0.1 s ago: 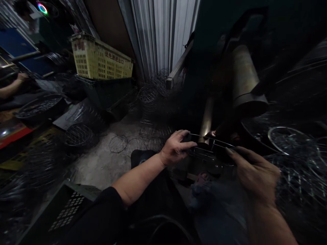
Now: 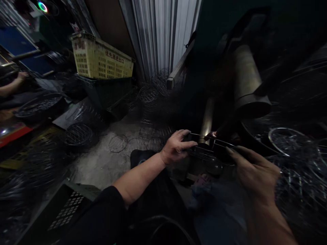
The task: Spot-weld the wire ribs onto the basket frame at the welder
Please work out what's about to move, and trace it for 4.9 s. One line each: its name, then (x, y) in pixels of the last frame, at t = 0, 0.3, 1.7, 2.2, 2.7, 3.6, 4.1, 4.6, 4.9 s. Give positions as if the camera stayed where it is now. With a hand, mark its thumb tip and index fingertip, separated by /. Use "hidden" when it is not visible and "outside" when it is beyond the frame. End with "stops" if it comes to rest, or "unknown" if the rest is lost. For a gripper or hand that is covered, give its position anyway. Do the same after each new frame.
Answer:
oval wire basket frame: (205, 154) (205, 151) (209, 151) (215, 157) (205, 150) (205, 154) (205, 149) (209, 151) (211, 153)
left hand: (187, 150)/(196, 144) (190, 145)/(196, 140) (217, 169)/(204, 149) (216, 159)/(204, 145) (210, 149)/(202, 142) (203, 144)/(198, 145) (201, 135)/(199, 139) (201, 150)/(198, 146) (209, 167)/(207, 149)
right hand: (227, 147)/(233, 146) (227, 142)/(233, 142) (236, 155)/(242, 153) (229, 163)/(227, 163) (220, 148)/(220, 150) (220, 168)/(223, 165) (219, 148)/(217, 147) unknown

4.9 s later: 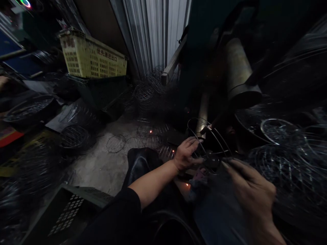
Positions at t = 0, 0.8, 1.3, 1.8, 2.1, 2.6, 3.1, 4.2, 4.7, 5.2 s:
oval wire basket frame: (207, 146) (206, 144) (202, 142) (203, 142) (202, 145) (200, 141) (208, 143) (204, 140) (205, 142) (206, 142)
left hand: (206, 159)/(204, 142) (207, 153)/(196, 133) (202, 148)/(193, 135) (203, 145)/(195, 137) (197, 145)/(192, 140) (194, 136)/(189, 138) (201, 142)/(197, 142) (192, 135)/(197, 141) (192, 135)/(198, 144) (198, 156)/(195, 139)
right hand: (224, 162)/(225, 161) (221, 147)/(224, 144) (221, 148)/(217, 146) (222, 146)/(224, 144) (222, 156)/(226, 153) (214, 137)/(212, 136) (233, 164)/(237, 162) (220, 137)/(216, 137) (219, 137)/(214, 138) (231, 166)/(231, 159)

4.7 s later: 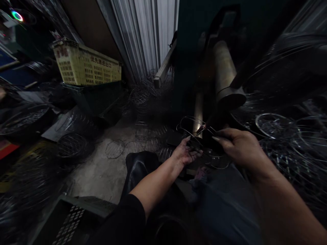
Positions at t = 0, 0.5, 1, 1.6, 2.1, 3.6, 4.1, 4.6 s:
oval wire basket frame: (202, 142) (204, 142) (209, 150) (207, 154) (202, 143) (200, 140) (205, 142) (186, 171)
left hand: (189, 136)/(196, 144) (197, 156)/(193, 140) (202, 158)/(194, 138) (201, 157)/(194, 137) (201, 150)/(192, 134) (201, 144)/(192, 139) (201, 144)/(192, 139) (175, 167)/(181, 155)
right hand: (214, 137)/(211, 137) (229, 165)/(229, 157) (225, 157)/(224, 154) (223, 157)/(221, 152) (214, 146)/(211, 145) (223, 146)/(231, 138) unknown

